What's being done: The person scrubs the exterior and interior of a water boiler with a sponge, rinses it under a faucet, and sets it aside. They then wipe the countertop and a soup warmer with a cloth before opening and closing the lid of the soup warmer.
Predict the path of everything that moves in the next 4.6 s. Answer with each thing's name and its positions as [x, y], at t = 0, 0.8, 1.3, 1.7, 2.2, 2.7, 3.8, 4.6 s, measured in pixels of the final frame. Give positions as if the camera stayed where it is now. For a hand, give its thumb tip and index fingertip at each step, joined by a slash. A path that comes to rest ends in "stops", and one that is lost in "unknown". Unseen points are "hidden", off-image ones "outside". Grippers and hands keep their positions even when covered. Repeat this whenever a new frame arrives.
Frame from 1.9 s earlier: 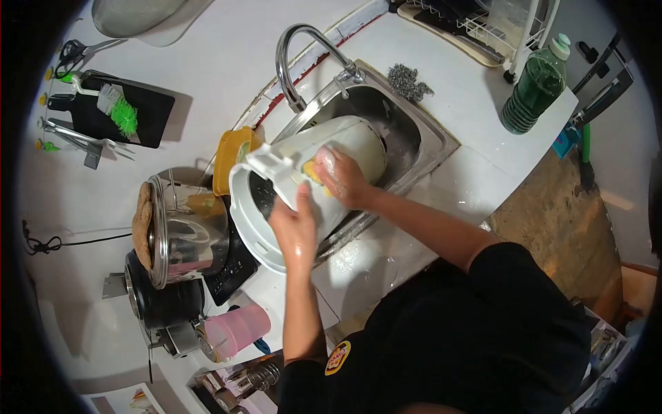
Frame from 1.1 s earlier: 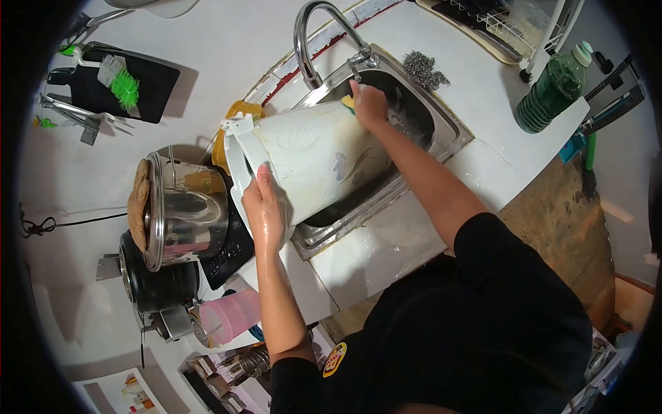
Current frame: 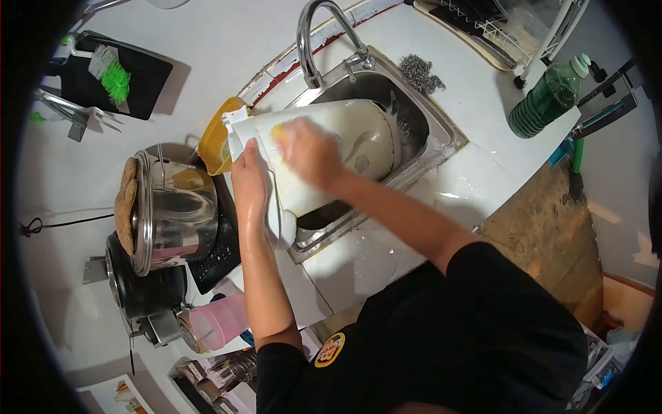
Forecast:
white electric water boiler: [310, 160] [304, 170] [309, 163] [306, 164] [301, 184] [312, 166] [318, 163] [310, 162]
yellow and green sponge: [280, 134] [324, 112] [307, 208] [259, 145] [274, 141] [326, 177] [277, 123] [342, 100]
left hand: [250, 140]/[266, 150] [313, 250]/[274, 225] [304, 241]/[277, 231] [294, 233]/[276, 230] [310, 250]/[287, 229] [315, 246]/[287, 231] [290, 220]/[265, 216] [272, 220]/[252, 213]
right hand: [293, 144]/[292, 134] [326, 129]/[330, 107] [324, 230]/[308, 207] [281, 167]/[264, 141] [292, 154]/[277, 132] [343, 198]/[323, 180] [296, 137]/[277, 127] [342, 108]/[340, 103]

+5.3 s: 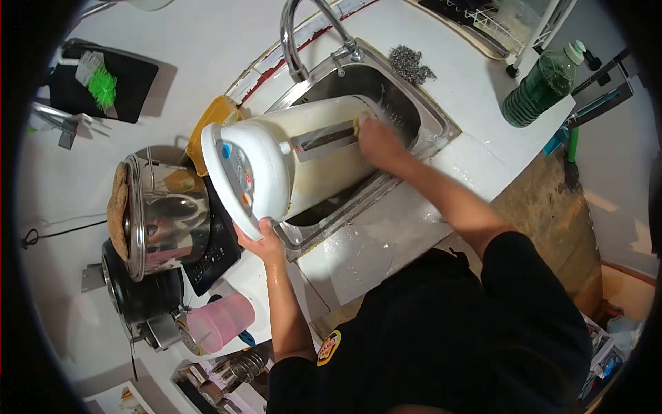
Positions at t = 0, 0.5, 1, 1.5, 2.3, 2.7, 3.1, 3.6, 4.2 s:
white electric water boiler: [295, 160] [289, 161] [302, 147] [290, 146] [281, 167] [277, 168] [284, 176] [267, 182] [263, 189]
yellow and green sponge: [358, 127] [316, 133] [282, 158] [263, 177] [228, 136] [214, 118] [219, 142] [237, 94] [230, 96]
left hand: [263, 216]/[242, 208] [256, 207]/[244, 200] [263, 170]/[241, 162] [264, 186]/[267, 188] [283, 205]/[277, 199] [289, 208]/[281, 196] [298, 218]/[292, 204] [225, 219]/[222, 205] [173, 168]/[194, 153]
right hand: [364, 129]/[365, 125] [322, 133]/[318, 122] [292, 170]/[284, 153] [273, 177]/[269, 168] [200, 117]/[216, 115] [215, 125]/[218, 115] [223, 161]/[230, 127] [235, 102]/[262, 93] [211, 84]/[210, 90]

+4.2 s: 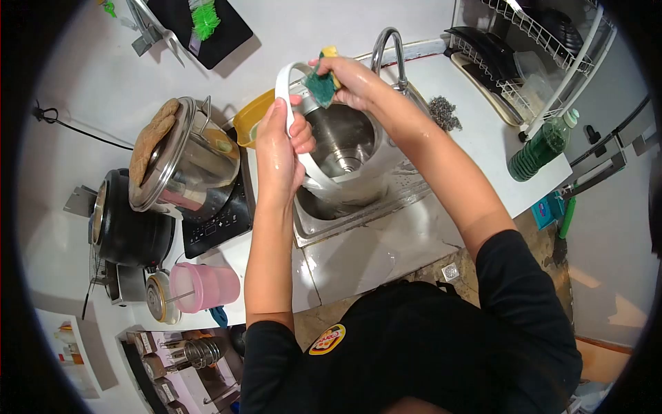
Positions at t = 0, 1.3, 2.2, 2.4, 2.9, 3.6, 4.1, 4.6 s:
yellow and green sponge: [324, 80] [268, 73] [309, 72] [313, 59] [310, 81] [333, 101] [332, 104] [331, 158]
left hand: [279, 99]/[300, 98] [268, 66]/[272, 56] [310, 72]/[306, 69] [312, 62]/[310, 53] [309, 81]/[306, 78] [328, 99]/[332, 94] [325, 101]/[323, 96] [315, 157]/[320, 152]
right hand: [316, 64]/[309, 68] [326, 88]/[339, 77] [339, 70]/[342, 85] [348, 67]/[352, 86] [363, 62]/[365, 84] [360, 66]/[361, 82] [373, 65]/[366, 80] [370, 63]/[366, 79]

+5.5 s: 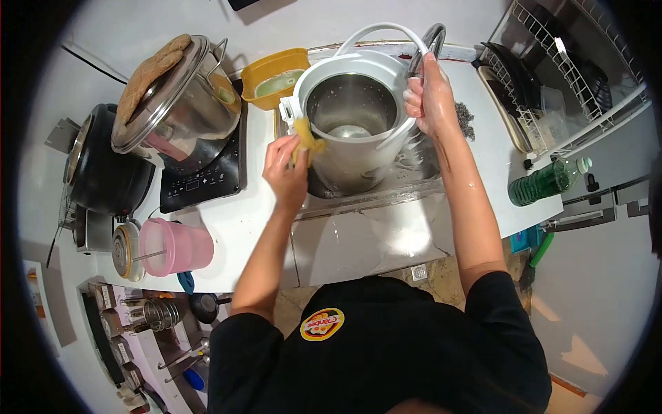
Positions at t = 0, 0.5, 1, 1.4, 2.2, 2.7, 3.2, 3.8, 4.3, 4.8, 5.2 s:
white electric water boiler: [350, 122] [357, 119] [356, 119] [357, 119] [356, 121] [363, 109] [355, 118] [385, 121] [395, 127] [380, 129] [389, 127]
yellow and green sponge: [305, 138] [320, 142] [349, 152] [337, 140] [283, 82] stops
chrome gooseneck faucet: [435, 31] [435, 31] [435, 31] [435, 31] [435, 31] [435, 31] [435, 31] [435, 31] [442, 23] [467, 28] [467, 31]
left hand: [299, 147]/[298, 136] [316, 148]/[311, 142] [333, 152]/[328, 153] [322, 149]/[307, 144] [285, 179]/[265, 164] [399, 129]/[392, 91] [294, 123]/[275, 103] [414, 86]/[405, 91] [426, 76]/[423, 75] [454, 70]/[447, 70] [431, 74]/[435, 69]
right hand: [431, 52]/[420, 70] [436, 54]/[423, 71] [430, 57]/[416, 77] [437, 67]/[418, 85] [483, 138]/[475, 136] [429, 96]/[419, 100] [411, 78]/[400, 86] [439, 91]/[424, 89] [417, 101]/[431, 78] [401, 69]/[399, 60] [443, 87]/[425, 93]

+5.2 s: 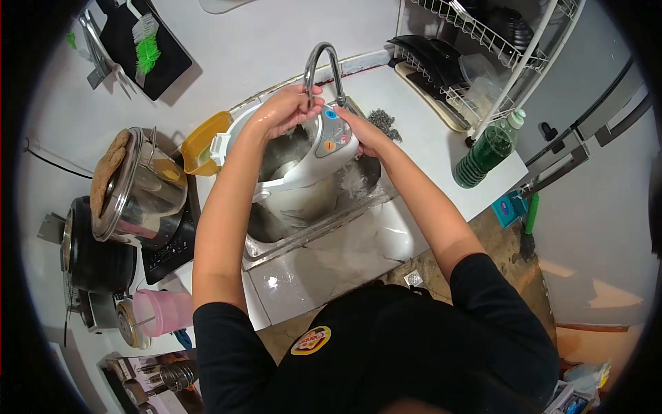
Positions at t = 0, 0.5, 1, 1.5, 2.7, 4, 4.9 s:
chrome gooseneck faucet: [322, 49] [307, 46] [307, 46] [307, 46] [307, 46] [307, 46] [315, 42]
left hand: [313, 103]/[319, 94] [317, 129]/[315, 133] [266, 147]/[264, 148] [280, 107]/[279, 105] [314, 129]/[317, 130] [299, 132]/[300, 137] [306, 106]/[312, 98]
right hand: [336, 107]/[328, 118] [320, 136]/[320, 114] [307, 102]/[297, 105] [277, 89]/[275, 91] [293, 100]/[283, 105] [280, 98]/[286, 107] [332, 108]/[318, 109]

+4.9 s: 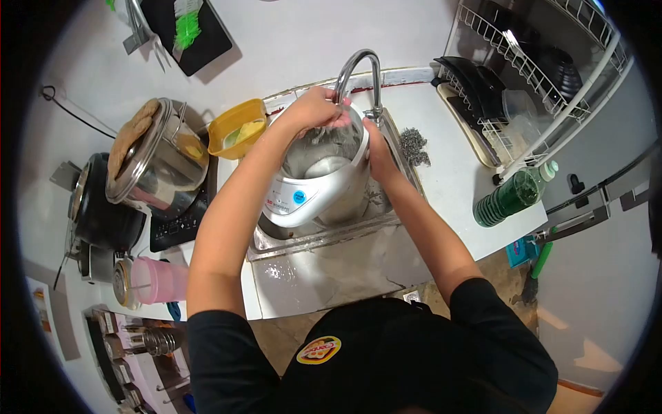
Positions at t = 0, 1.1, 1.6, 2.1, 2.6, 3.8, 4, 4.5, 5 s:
chrome gooseneck faucet: [360, 55] [384, 68] [398, 70] [389, 67] [374, 72] [382, 82] [388, 84] [395, 84] [392, 89]
left hand: [341, 114]/[348, 107] [367, 129]/[359, 125] [375, 119]/[361, 117] [378, 107]/[366, 115] [367, 110]/[350, 109] [375, 122]/[366, 123] [377, 122]/[365, 122] [380, 120]/[368, 120] [377, 120]/[372, 118]
right hand: [367, 120]/[352, 118] [351, 155]/[351, 145] [349, 123]/[345, 117] [350, 128]/[353, 115] [337, 128]/[350, 98] [325, 157]/[346, 138] [343, 136]/[340, 117] [348, 142]/[346, 137] [343, 129]/[349, 114]

